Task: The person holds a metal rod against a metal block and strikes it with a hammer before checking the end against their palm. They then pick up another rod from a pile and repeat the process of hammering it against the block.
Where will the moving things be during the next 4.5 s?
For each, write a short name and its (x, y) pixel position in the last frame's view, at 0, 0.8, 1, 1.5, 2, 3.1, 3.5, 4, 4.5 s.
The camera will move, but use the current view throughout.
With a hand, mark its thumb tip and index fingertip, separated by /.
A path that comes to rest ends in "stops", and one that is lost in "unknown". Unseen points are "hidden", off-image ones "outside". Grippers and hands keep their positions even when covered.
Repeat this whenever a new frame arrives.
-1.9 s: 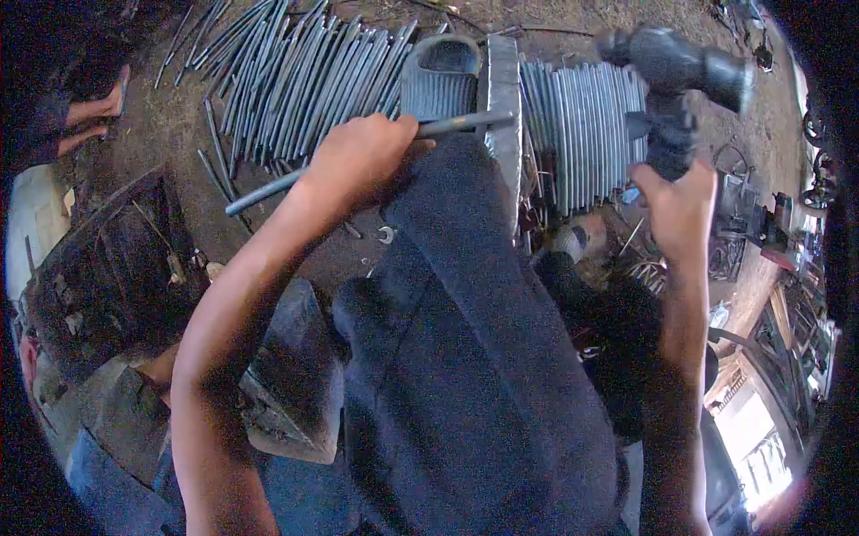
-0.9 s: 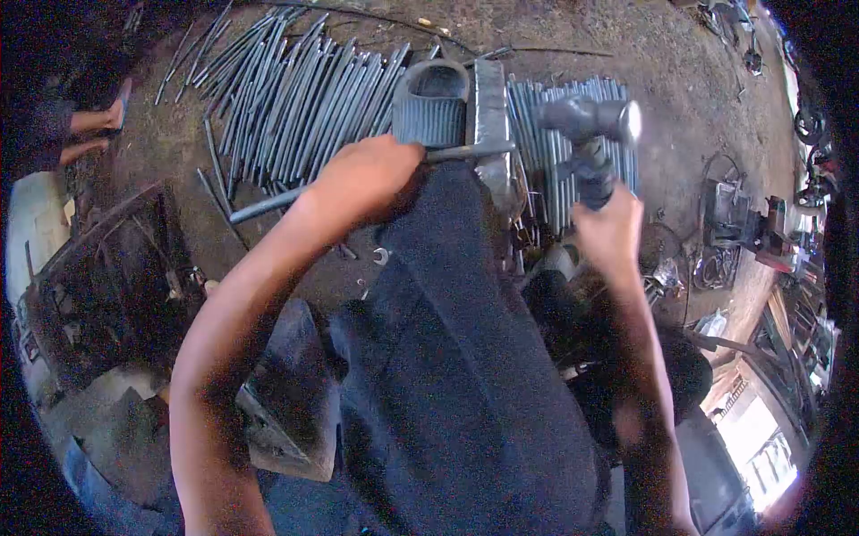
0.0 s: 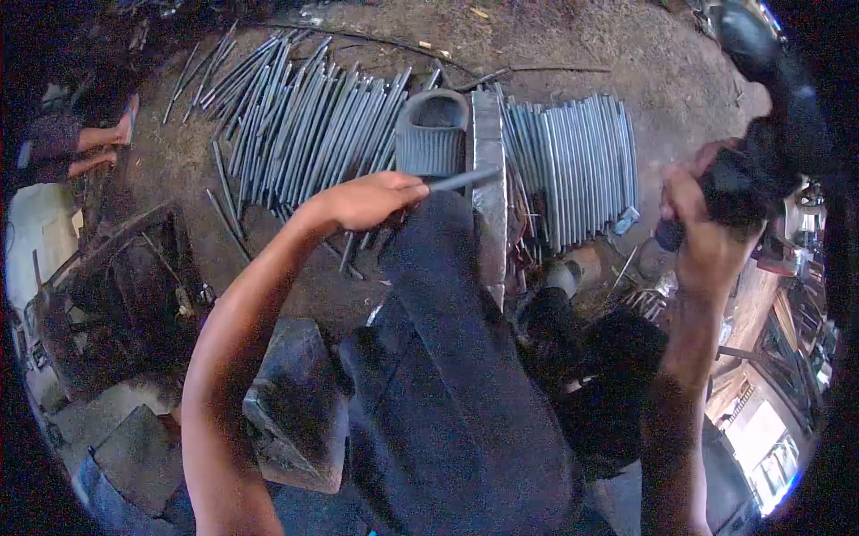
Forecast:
ball-peen hammer: (765, 150) (695, 211) (559, 174) (560, 206) (757, 236) (803, 137) (566, 182) (550, 200) (742, 180)
left hand: (426, 193)/(420, 201) (429, 181)/(414, 200) (431, 180)/(411, 195) (435, 178)/(423, 192) (425, 174)/(397, 198) (444, 188)/(408, 208) (443, 187)/(408, 214) (434, 175)/(406, 202) (434, 172)/(410, 200)
right hand: (659, 177)/(673, 168) (623, 193)/(642, 168) (578, 218)/(592, 189) (570, 226)/(582, 199) (642, 195)/(665, 193) (685, 167)/(706, 141) (578, 229)/(593, 195) (562, 221)/(584, 179) (637, 186)/(653, 168)

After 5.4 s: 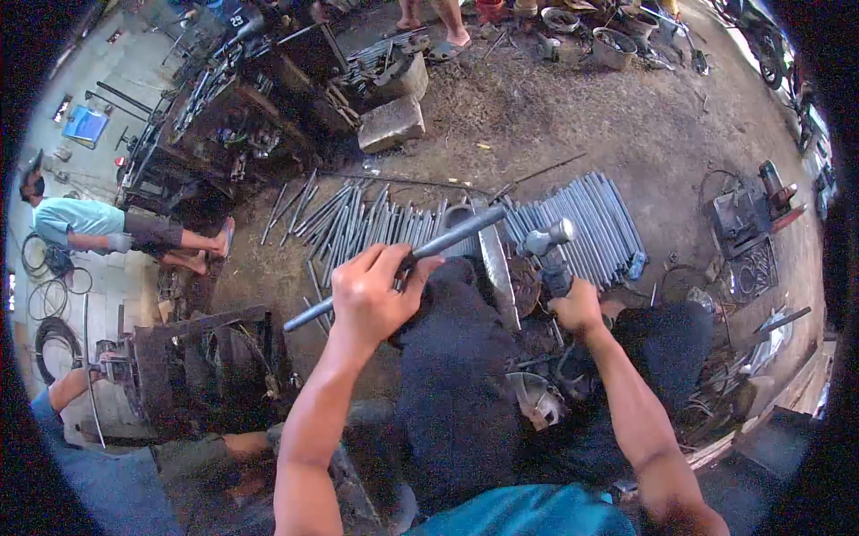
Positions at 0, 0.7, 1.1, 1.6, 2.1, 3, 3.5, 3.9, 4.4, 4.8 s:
ball-peen hammer: (550, 259) (556, 253) (565, 256) (562, 255) (559, 249) (559, 222) (568, 152) (530, 212) (529, 247) (587, 162)
gray metal rod: (395, 265) (309, 291) (297, 302) (322, 292) (414, 259) (423, 260) stops
left hand: (433, 259)/(410, 251) (348, 274)/(321, 265) (333, 279)/(307, 270) (367, 266)/(344, 257) (456, 253)/(440, 255) (456, 255)/(443, 256) (460, 255)/(446, 262) stops
right hand: (553, 301)/(562, 290) (558, 304)/(570, 293) (562, 308)/(571, 297) (560, 307)/(568, 297) (551, 295)/(562, 282) (538, 245)/(541, 229) (550, 195)/(549, 174) (536, 240)/(542, 221) (537, 263)/(544, 248) (544, 206)/(548, 190)

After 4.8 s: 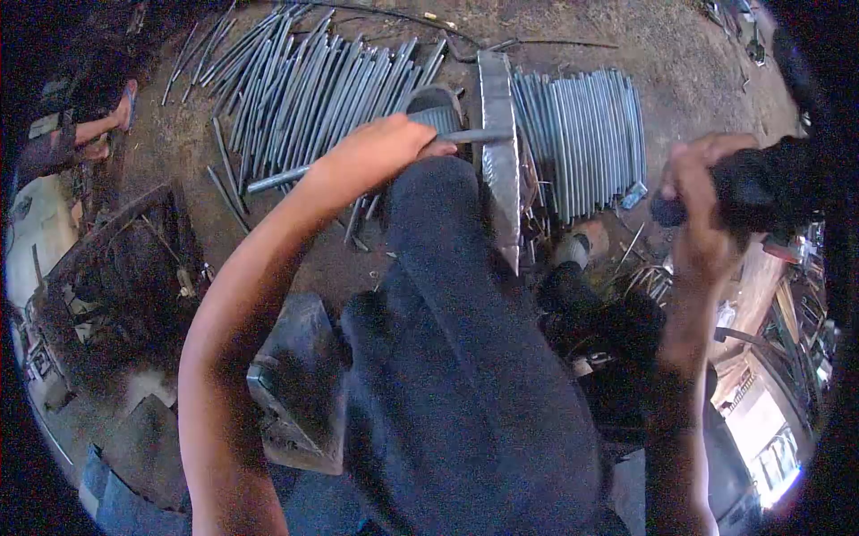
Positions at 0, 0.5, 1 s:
ball-peen hammer: (785, 177) (741, 123) (611, 134)
right hand: (665, 155)/(685, 135) (674, 151)/(689, 139) (615, 178)/(633, 150)

